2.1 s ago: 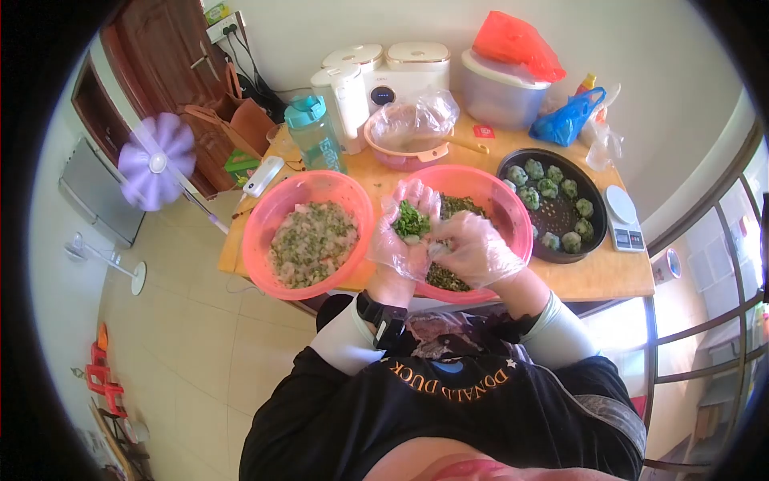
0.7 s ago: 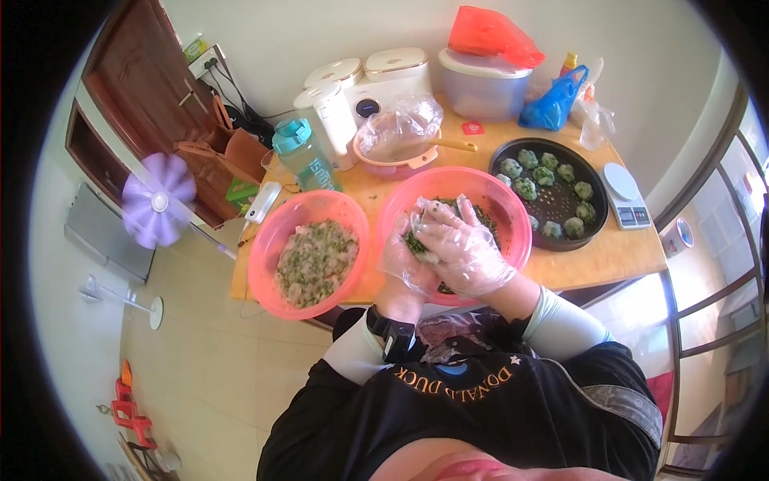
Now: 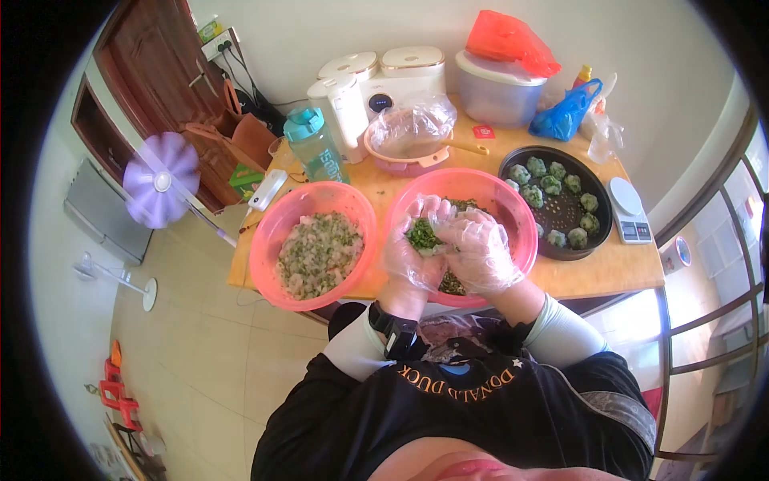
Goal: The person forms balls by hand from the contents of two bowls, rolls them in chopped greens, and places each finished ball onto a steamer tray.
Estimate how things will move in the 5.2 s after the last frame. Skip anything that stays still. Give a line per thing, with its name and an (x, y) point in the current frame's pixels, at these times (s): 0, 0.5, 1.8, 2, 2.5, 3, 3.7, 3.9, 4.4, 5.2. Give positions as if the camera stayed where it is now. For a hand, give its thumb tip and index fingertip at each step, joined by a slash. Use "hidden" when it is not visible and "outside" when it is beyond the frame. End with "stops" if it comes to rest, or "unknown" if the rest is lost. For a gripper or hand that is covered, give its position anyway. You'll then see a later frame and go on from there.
ball coated in chopped greens: (423, 236) (435, 244) (420, 235) (420, 238) (430, 242) (432, 241) (428, 239) (435, 243) (438, 247) (451, 218)
left hand: (409, 210)/(423, 202) (424, 215)/(442, 215) (400, 208)/(416, 204) (406, 211)/(422, 209) (426, 222)/(437, 217) (415, 219)/(429, 212) (415, 212)/(427, 213) (427, 217)/(432, 214) (429, 212)/(437, 217) (426, 195)/(455, 184)
right hand: (446, 247)/(433, 221) (448, 254)/(441, 246) (440, 259)/(431, 226) (439, 259)/(432, 235) (442, 265)/(441, 258) (444, 254)/(448, 231) (446, 249)/(444, 243) (451, 252)/(443, 249) (439, 257)/(435, 252) (453, 211)/(444, 198)

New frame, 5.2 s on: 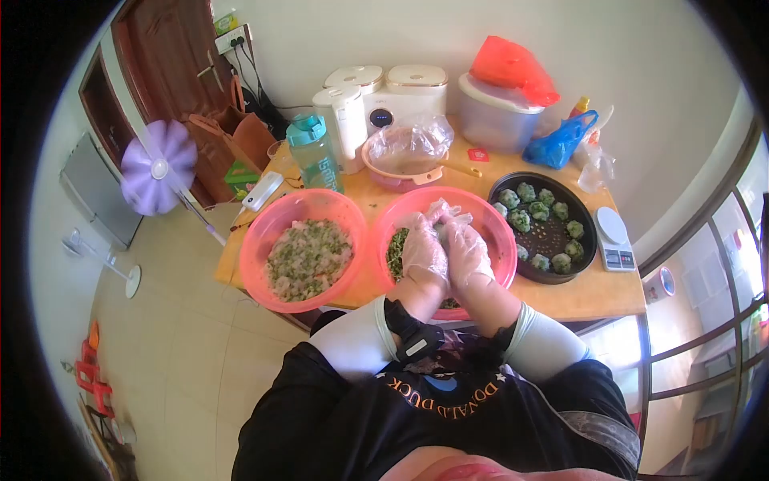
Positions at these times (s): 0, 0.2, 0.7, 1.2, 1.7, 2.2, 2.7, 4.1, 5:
ball coated in chopped greens: (441, 234) (435, 234) (423, 244) (410, 254) (419, 256) (410, 255) (410, 255) (429, 262) (426, 240)
left hand: (418, 211)/(447, 203) (412, 213)/(439, 203) (421, 226)/(440, 227) (414, 233)/(425, 226) (412, 231)/(427, 217) (409, 234)/(418, 226) (390, 225)/(408, 235) (418, 235)/(436, 228) (433, 231)/(438, 217)
right hand: (443, 228)/(435, 216) (441, 225)/(431, 219) (409, 240)/(412, 236) (406, 256)/(397, 249) (414, 235)/(414, 241) (414, 269)/(406, 258) (420, 267)/(416, 257) (429, 261)/(426, 254) (420, 260)/(427, 215)

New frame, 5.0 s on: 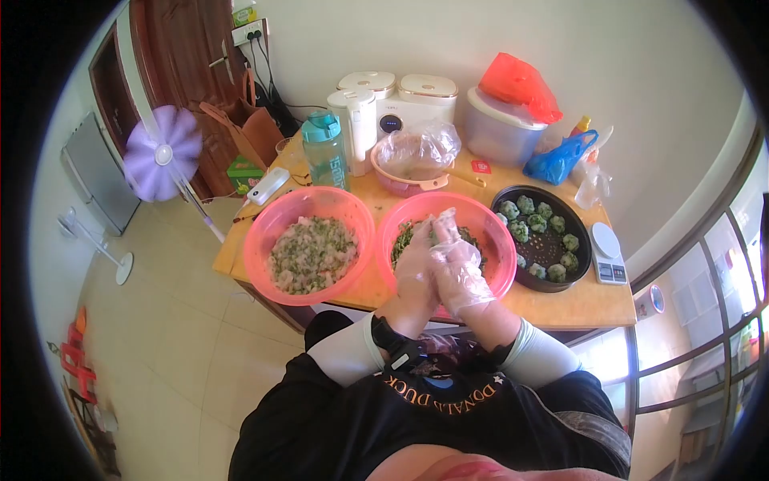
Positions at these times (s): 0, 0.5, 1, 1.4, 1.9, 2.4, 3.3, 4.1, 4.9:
ball coated in chopped greens: (436, 240) (426, 246) (432, 253) (436, 258) (442, 264) (460, 246) (433, 253) (420, 249) (418, 252)
left hand: (443, 231)/(448, 220) (405, 221)/(424, 226) (426, 232)/(450, 231) (410, 231)/(449, 231) (402, 220)/(430, 213) (414, 209)/(439, 195) (426, 223)/(443, 222) (414, 225)/(435, 215) (410, 228)/(416, 234)
right hand: (430, 259)/(438, 217) (458, 240)/(450, 213) (426, 266)/(413, 242) (427, 266)/(420, 249) (435, 247)/(428, 240) (477, 216)/(456, 218) (443, 239)/(435, 216) (426, 256)/(414, 230) (444, 269)/(440, 265)

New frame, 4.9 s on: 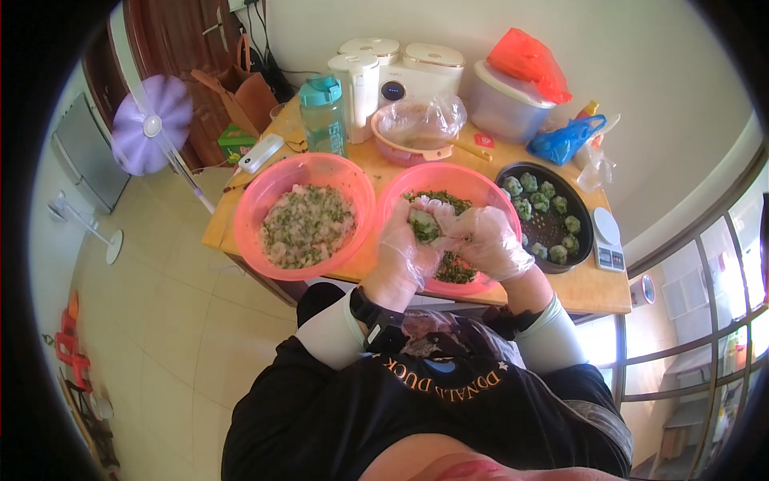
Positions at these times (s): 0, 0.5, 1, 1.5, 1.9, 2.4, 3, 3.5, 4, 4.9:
ball coated in chopped greens: (424, 226) (425, 229) (420, 228) (415, 229) (413, 225) (430, 228) (449, 232) (461, 226) (473, 219) hidden
left hand: (416, 200)/(423, 206) (403, 199)/(422, 212) (396, 200)/(416, 210) (395, 203)/(416, 209) (397, 197)/(414, 209) (417, 203)/(442, 201) (392, 196)/(424, 197) (482, 225)/(490, 197) (414, 185)/(426, 171) (421, 200)/(443, 187)
right hand: (452, 245)/(448, 241) (447, 248)/(437, 247) (444, 252)/(436, 248) (430, 241)/(423, 237) (430, 236)/(423, 241) (413, 249)/(404, 216) (452, 208)/(441, 210) (473, 201)/(457, 192) (485, 189)/(479, 185) (420, 239)/(411, 220)

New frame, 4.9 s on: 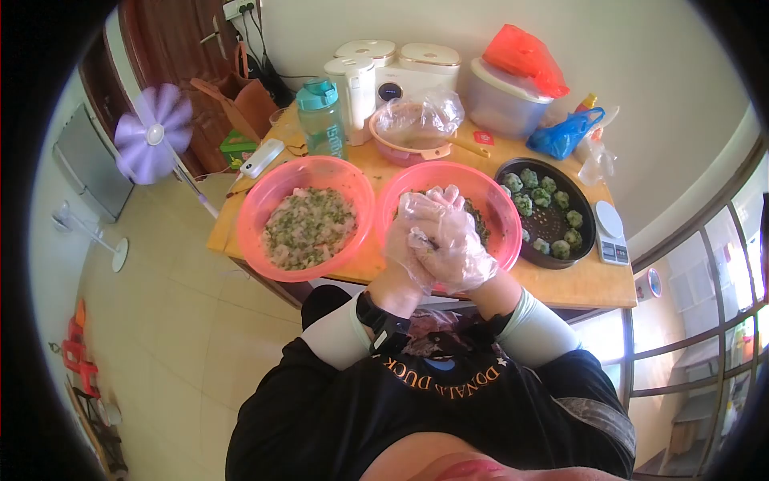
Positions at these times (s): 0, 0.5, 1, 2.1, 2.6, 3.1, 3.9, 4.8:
ball coated in chopped greens: hidden hidden (436, 236) (430, 233) (434, 246) (444, 242) hidden (536, 224)
left hand: (417, 199)/(438, 184) (422, 209)/(435, 208) (386, 204)/(424, 194) (412, 206)/(435, 191) (425, 209)/(455, 209) (407, 189)/(432, 196) (351, 194)/(373, 181) (348, 195)/(371, 184)
right hand: (417, 236)/(407, 218) (417, 231)/(413, 215) (432, 209)/(425, 207) (449, 224)/(438, 204) (442, 268)/(418, 228) (447, 262)/(436, 238) (543, 229)/(534, 228) (538, 223)/(536, 218)

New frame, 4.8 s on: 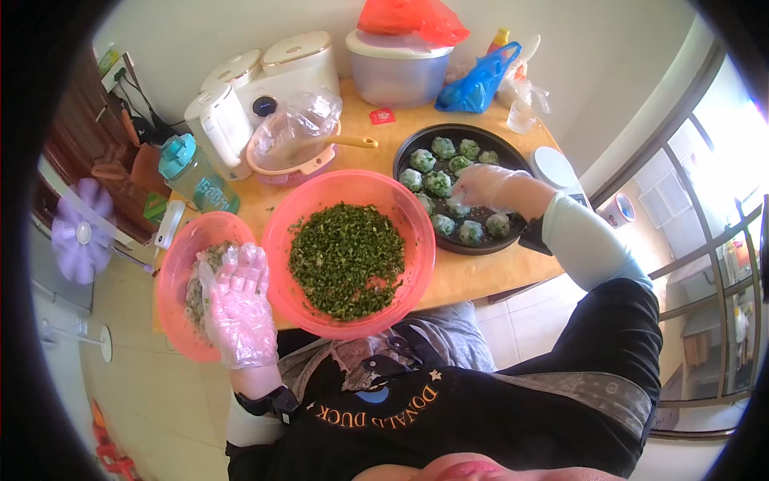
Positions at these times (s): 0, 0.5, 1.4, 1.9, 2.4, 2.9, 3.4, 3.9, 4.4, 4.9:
lump of pale filling mixture: hidden hidden hidden hidden hidden hidden (216, 318) (195, 308) (159, 295) hidden
left hand: (203, 282)/(230, 250) (209, 296)/(229, 274) (190, 317)/(204, 290) (167, 302)/(171, 289) (211, 343)/(221, 310) (211, 316)/(221, 310) (213, 336)/(221, 319) (199, 316)/(200, 315) (137, 273)/(150, 274) (330, 273)/(330, 237)
right hand: (459, 204)/(458, 197) (456, 191)/(453, 188) (456, 199)/(448, 194) (349, 319)/(344, 297) (341, 313)/(348, 296) (339, 307)/(348, 291) (336, 307)/(349, 294) (336, 303)/(348, 291) (333, 304)/(348, 290) (343, 232)/(318, 214)

